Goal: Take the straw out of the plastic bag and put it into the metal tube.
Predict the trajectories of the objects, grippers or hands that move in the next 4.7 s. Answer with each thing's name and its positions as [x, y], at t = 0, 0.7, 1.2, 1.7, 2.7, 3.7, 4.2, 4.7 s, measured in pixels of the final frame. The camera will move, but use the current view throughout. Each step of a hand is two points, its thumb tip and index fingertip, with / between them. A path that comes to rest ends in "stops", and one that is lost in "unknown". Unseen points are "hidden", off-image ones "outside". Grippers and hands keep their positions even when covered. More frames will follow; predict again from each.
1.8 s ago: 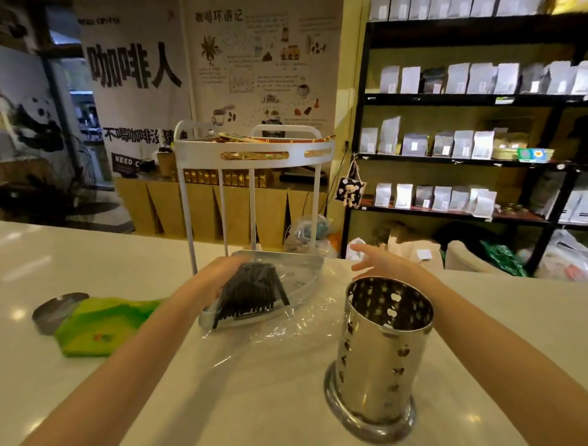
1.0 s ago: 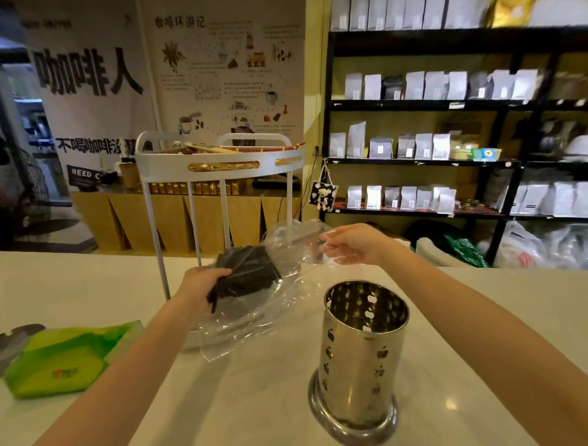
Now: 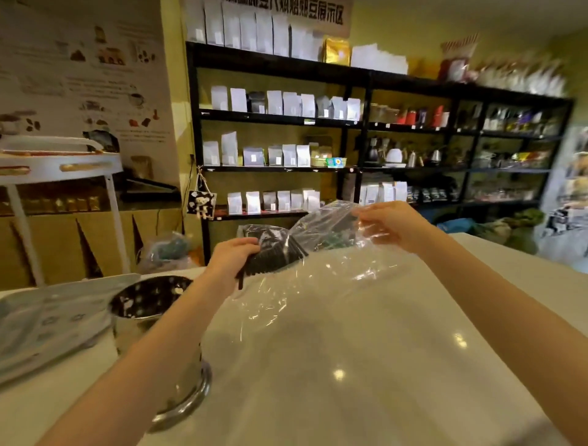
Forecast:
clear plastic bag: [308, 262] [317, 370] [313, 375] [317, 374] [338, 421] [329, 404] [327, 399] [344, 330]
bundle of black straws: [271, 250] [280, 346] [276, 349] [271, 350] [275, 365] [281, 350] [284, 341] [288, 314]
left hand: [260, 246]/[262, 238] [269, 350]/[261, 335] [263, 375]/[266, 347] [273, 394]/[274, 354] outside/[342, 395] [271, 357]/[254, 334] [254, 345]/[232, 333] [277, 336]/[284, 341]
right hand: [358, 217]/[355, 218] [368, 339]/[366, 337] [272, 412]/[277, 417] [273, 424]/[274, 427] outside [343, 328]/[354, 324] [338, 313]/[347, 314] [303, 230]/[308, 237]

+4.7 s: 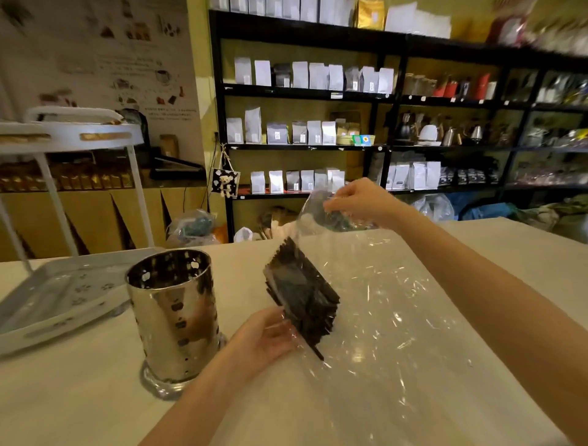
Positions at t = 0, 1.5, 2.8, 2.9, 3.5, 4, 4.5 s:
clear plastic bag: [363, 313] [234, 161] [207, 140] [206, 140] [198, 148] [206, 150] [207, 140]
bundle of black straws: [303, 292] [169, 137] [148, 126] [148, 129] [160, 202] [173, 229] [177, 257]
left hand: [292, 315]/[299, 319] [177, 136]/[184, 142] [174, 155]/[153, 132] [173, 157]/[151, 134] [158, 163]/[140, 141] [166, 168]/[151, 137] [163, 162]/[150, 127]
right hand: [323, 205]/[328, 214] [259, 78]/[256, 81] [241, 85]/[237, 94] [239, 87]/[234, 94] [252, 99]/[248, 102] [261, 106]/[259, 109] [269, 104]/[265, 109]

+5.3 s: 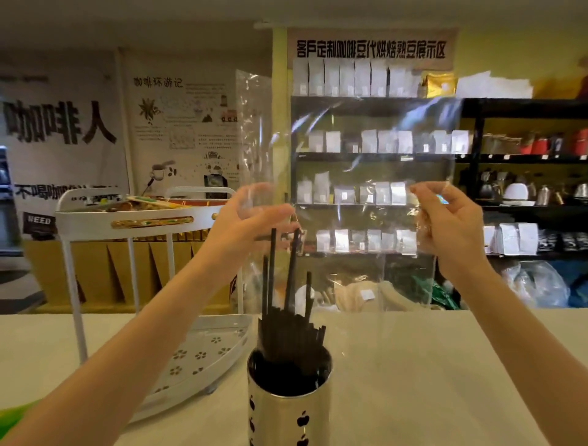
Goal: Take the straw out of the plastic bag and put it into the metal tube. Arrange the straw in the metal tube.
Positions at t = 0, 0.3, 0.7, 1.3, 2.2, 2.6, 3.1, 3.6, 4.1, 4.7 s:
clear plastic bag: [347, 204] [342, 205] [342, 201] [342, 182] [507, 117] [557, 342] outside outside outside outside
left hand: [290, 212]/[282, 183] [288, 212]/[289, 197] [275, 230]/[285, 221] [263, 195]/[273, 190] [386, 141]/[396, 140] [439, 275]/[448, 273] [402, 409]/[395, 364] [390, 434]/[381, 426] [431, 422]/[424, 402] [311, 330]/[285, 281]
right hand: [417, 185]/[412, 190] [414, 179]/[406, 181] [410, 170]/[402, 174] [414, 161]/[399, 178] outside outside [506, 392]/[525, 413] [501, 405]/[512, 403] [461, 370]/[475, 391] [306, 346]/[303, 306]

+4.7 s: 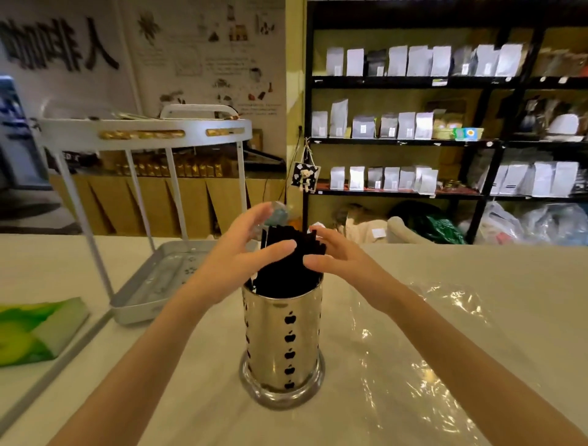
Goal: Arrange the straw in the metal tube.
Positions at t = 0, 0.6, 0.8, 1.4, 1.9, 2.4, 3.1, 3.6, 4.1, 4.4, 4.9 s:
bundle of black straws: [288, 264] [284, 258] [281, 258] [281, 270] [284, 264] [284, 275] [285, 274] [288, 272] [283, 276] stops
single black straw: hidden hidden hidden hidden hidden hidden [311, 273] [313, 258] [349, 109] [265, 164] [268, 210]
left hand: [298, 242]/[279, 199] [285, 238]/[294, 236] [284, 239]/[296, 235] [306, 322]/[315, 264] [302, 292]/[309, 259] [304, 317]/[317, 273] [315, 292]/[321, 250] [319, 286]/[322, 243] [290, 192]/[286, 170] [187, 131]/[206, 123] [263, 172]/[258, 130]
right hand: [296, 259]/[299, 226] [271, 250]/[269, 234] [267, 256]/[262, 238] [271, 290]/[270, 223] [259, 274]/[252, 235] [269, 297]/[261, 259] [310, 273]/[303, 260] [313, 251]/[314, 246] [446, 45]/[452, 27] [354, 201]/[350, 194] [320, 252]/[311, 241]

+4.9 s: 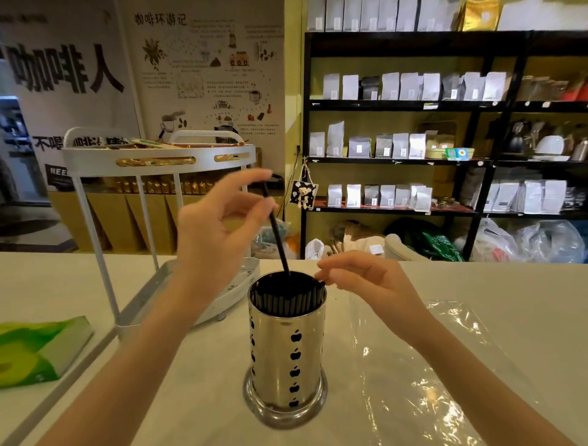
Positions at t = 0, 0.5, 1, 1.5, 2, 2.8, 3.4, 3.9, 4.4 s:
single black straw: [277, 235] [296, 279] hidden hidden hidden hidden hidden hidden hidden
single black straw: hidden hidden [322, 285] [322, 272] [314, 196] [290, 269] hidden hidden hidden
single black straw: hidden hidden hidden hidden hidden hidden hidden [247, 281] [223, 180]
left hand: [273, 200]/[269, 163] [297, 265]/[306, 273] [268, 246]/[292, 251] [282, 252]/[304, 261] [256, 221]/[268, 204] [295, 261]/[309, 251] [227, 257]/[248, 248] [246, 283]/[254, 268] [180, 156]/[168, 131]
right hand: [324, 272]/[316, 262] [314, 295]/[307, 279] [334, 272]/[322, 260] [323, 255]/[312, 248] [387, 176]/[385, 164] [307, 245]/[289, 254] [281, 239]/[266, 241] [239, 295]/[234, 271] [276, 233]/[267, 214]

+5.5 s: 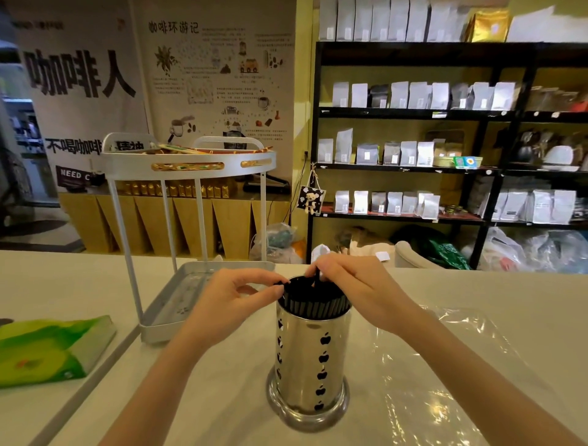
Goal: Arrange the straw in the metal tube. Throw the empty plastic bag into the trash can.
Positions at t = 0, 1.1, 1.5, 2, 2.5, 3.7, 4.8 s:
clear plastic bag: [446, 377] [446, 377] [446, 377] [446, 377] [446, 377] [515, 416] [554, 304]
single black straw: [283, 287] [342, 229] [342, 244] hidden hidden hidden hidden
left hand: [283, 288]/[294, 277] [271, 256]/[278, 254] [283, 265]/[302, 279] [287, 257]/[312, 266] [432, 300]/[443, 292] [439, 308]/[437, 292] [528, 299]/[467, 274]
right hand: [320, 256]/[308, 281] [382, 210]/[356, 215] [337, 225]/[332, 214] [327, 269]/[297, 275] [446, 258]/[405, 261] outside outside

